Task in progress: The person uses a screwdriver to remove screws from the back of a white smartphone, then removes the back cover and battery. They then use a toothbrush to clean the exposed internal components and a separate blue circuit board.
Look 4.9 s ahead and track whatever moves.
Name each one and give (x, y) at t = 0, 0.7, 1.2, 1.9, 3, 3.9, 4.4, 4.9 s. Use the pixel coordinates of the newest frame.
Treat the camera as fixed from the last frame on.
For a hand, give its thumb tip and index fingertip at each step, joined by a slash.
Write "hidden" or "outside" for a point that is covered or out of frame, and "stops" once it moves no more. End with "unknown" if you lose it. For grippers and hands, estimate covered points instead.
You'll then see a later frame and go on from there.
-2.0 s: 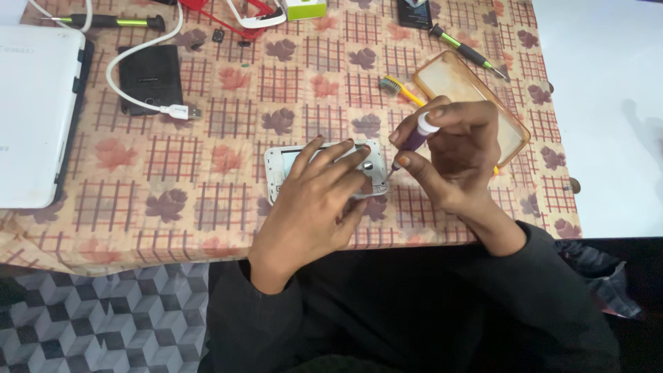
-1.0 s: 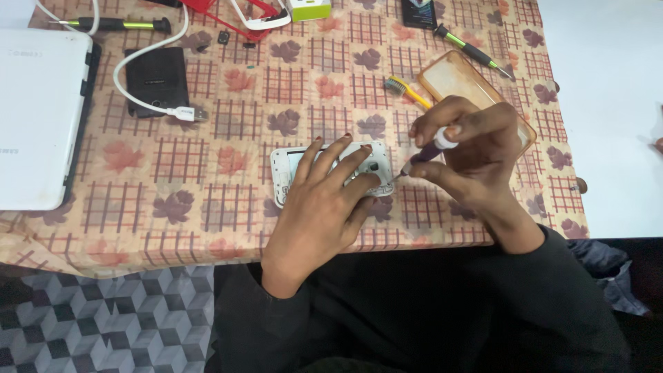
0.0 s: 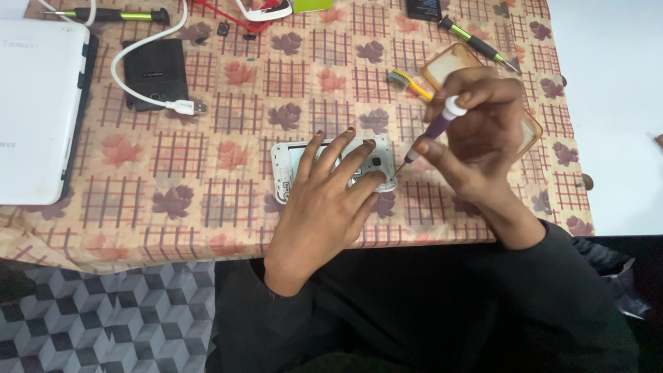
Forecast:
white smartphone: (334, 168) (335, 168) (336, 171) (336, 172) (335, 174) (336, 176) (340, 185) (354, 144)
purple screwdriver with white cap: (433, 131) (432, 139) (432, 139) (433, 140) (434, 136) (405, 144) (382, 138) (424, 139)
left hand: (378, 198)/(379, 180) (380, 197)/(377, 179) (387, 201)/(380, 155) (385, 200)/(367, 155) (387, 203)/(363, 154) (384, 206)/(357, 151) (395, 222)/(350, 148) (373, 177)/(352, 119)
right hand: (418, 137)/(464, 95) (434, 142)/(456, 113) (432, 144)/(453, 115) (425, 161)/(457, 115) (431, 151)/(457, 102) (378, 190)/(369, 107) (385, 202)/(346, 116) (383, 156)/(365, 135)

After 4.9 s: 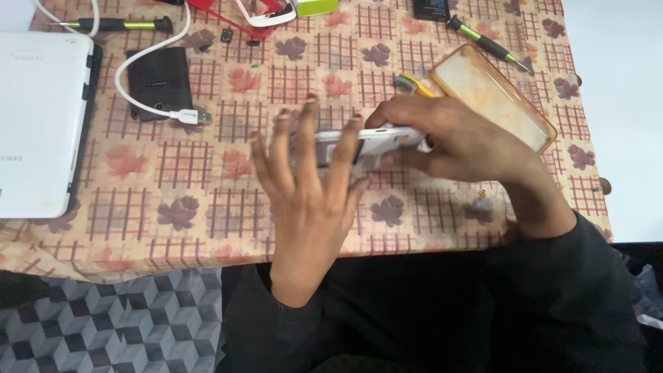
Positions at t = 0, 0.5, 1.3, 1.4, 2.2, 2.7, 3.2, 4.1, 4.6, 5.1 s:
white smartphone: (354, 148) (359, 143) (339, 136) (322, 134) (322, 153) (348, 153) (363, 128) (410, 180) (394, 192) (392, 190)
purple screwdriver with white cap: (426, 143) (398, 104) (434, 70) (428, 77) (406, 93) (428, 81) (439, 96) (407, 90) (378, 107) (393, 106)
left hand: (375, 181)/(352, 124) (321, 169)/(329, 137) (299, 156)/(293, 127) (287, 159)/(274, 124) (314, 188)/(276, 149) (354, 200)/(310, 162) (332, 172)/(315, 142) (417, 247)/(384, 218) (396, 217)/(370, 166) (393, 214)/(360, 172)
right hand: (385, 161)/(365, 139) (402, 143)/(374, 120) (401, 103)/(401, 77) (401, 105)/(401, 93) (401, 121)/(399, 111) (421, 104)/(415, 101) (406, 99)/(400, 102) (406, 100)/(406, 116) (368, 128)/(366, 119) (377, 151)/(369, 127)

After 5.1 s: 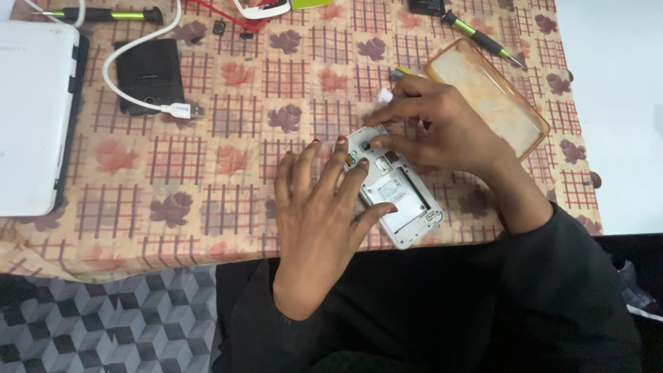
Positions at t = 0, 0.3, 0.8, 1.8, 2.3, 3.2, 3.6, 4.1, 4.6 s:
white smartphone: (392, 186) (386, 186) (383, 180) (384, 179) (384, 179) (385, 182) (386, 181) (383, 172) (373, 170)
purple screwdriver with white cap: (393, 102) (390, 124) (448, 195) (451, 198) (449, 197) (451, 198) (450, 199) (438, 198) (421, 200)
left hand: (393, 210)/(360, 168) (394, 212)/(356, 167) (388, 210)/(348, 167) (370, 214)/(351, 151) (356, 205)/(344, 155) (346, 198)/(333, 162) (367, 219)/(339, 159) (388, 200)/(341, 142) (399, 198)/(330, 142)
right hand: (377, 147)/(369, 123) (374, 156)/(372, 135) (419, 208)/(421, 188) (419, 206)/(420, 185) (418, 205)/(420, 184) (421, 204)/(422, 185) (423, 205)/(427, 190) (416, 212)/(422, 190) (399, 213)/(409, 197)

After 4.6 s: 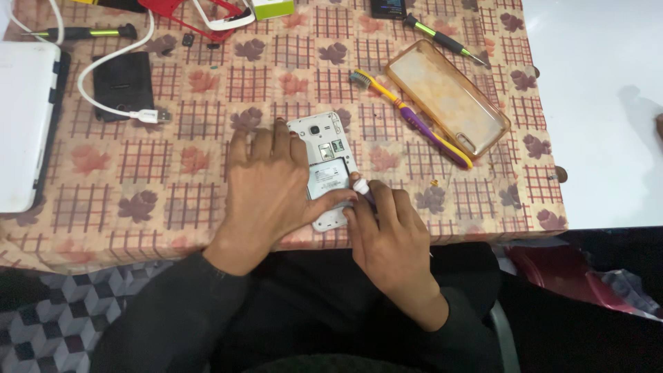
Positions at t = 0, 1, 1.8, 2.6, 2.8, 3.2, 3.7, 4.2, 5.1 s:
white smartphone: (324, 171) (324, 172) (325, 169) (309, 167) (311, 167) (313, 169) stops
purple screwdriver with white cap: (369, 198) (402, 109) (384, 112) (405, 112) (398, 117) (392, 115) (384, 115) (401, 110) (374, 214)
left hand: (351, 197)/(286, 145) (357, 225)/(333, 157) (358, 228)/(333, 158) (336, 216)/(317, 155) (337, 214)/(319, 155) (343, 220)/(320, 158) (347, 224)/(320, 155) (344, 224)/(322, 159) (351, 230)/(342, 173)
right hand: (349, 211)/(358, 195) (387, 116)/(387, 99) (379, 119)/(374, 103) (396, 117)/(398, 106) (388, 123)/(387, 111) (388, 123)/(387, 108) (382, 119)/(380, 107) (395, 108)/(394, 106) (376, 213)/(358, 198)

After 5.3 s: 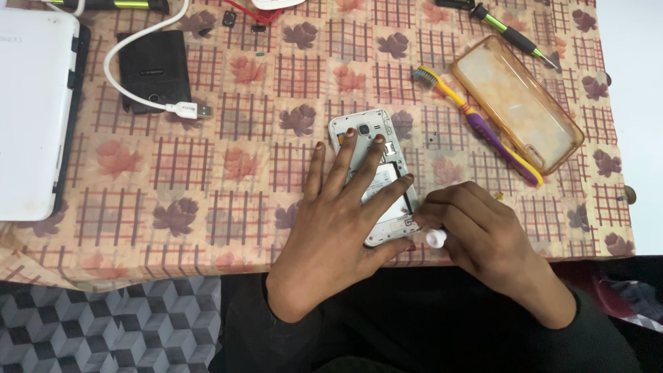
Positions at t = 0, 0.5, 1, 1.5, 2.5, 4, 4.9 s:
purple screwdriver with white cap: (441, 239) (453, 232) (527, 159) (532, 185) (527, 199) (488, 179) (479, 196)
right hand: (446, 234)/(425, 212) (454, 227)/(427, 207) (536, 159)/(580, 112) (536, 184)/(578, 163) (523, 205)/(566, 192) (449, 181)/(546, 144) (448, 204)/(542, 165)

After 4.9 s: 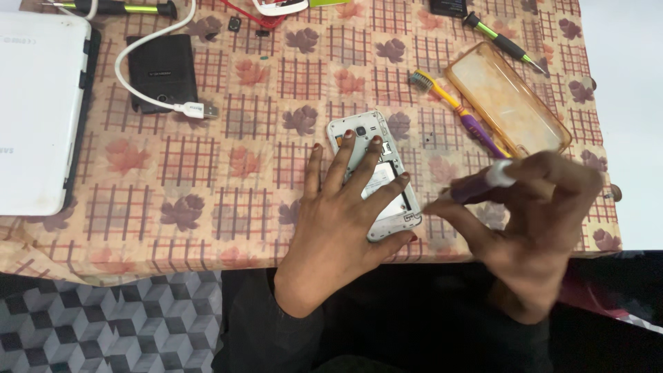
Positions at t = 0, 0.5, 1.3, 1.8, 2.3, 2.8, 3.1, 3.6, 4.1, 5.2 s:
white smartphone: (374, 177) (375, 176) (373, 177) (378, 177) (381, 169) (382, 167) (384, 166) (384, 167) (385, 164) (391, 159)
purple screwdriver with white cap: (471, 188) (473, 191) (486, 204) (522, 152) (450, 128) (432, 131) (454, 128) (453, 123) (462, 151) (445, 220)
left hand: (410, 236)/(403, 179) (412, 237)/(403, 177) (410, 237)/(402, 179) (399, 254)/(396, 168) (389, 240)/(385, 216) (389, 229)/(389, 211) (394, 238)/(383, 211) (386, 232)/(382, 215) (387, 209)/(394, 208) (397, 209)/(407, 195)
right hand: (442, 197)/(528, 157) (456, 206)/(499, 160) (453, 216)/(525, 190) (492, 164)/(604, 94) (442, 136)/(442, 124) (429, 138)/(434, 124) (452, 133)/(457, 132) (446, 130)/(445, 115) (442, 167)/(440, 155) (453, 214)/(433, 201)

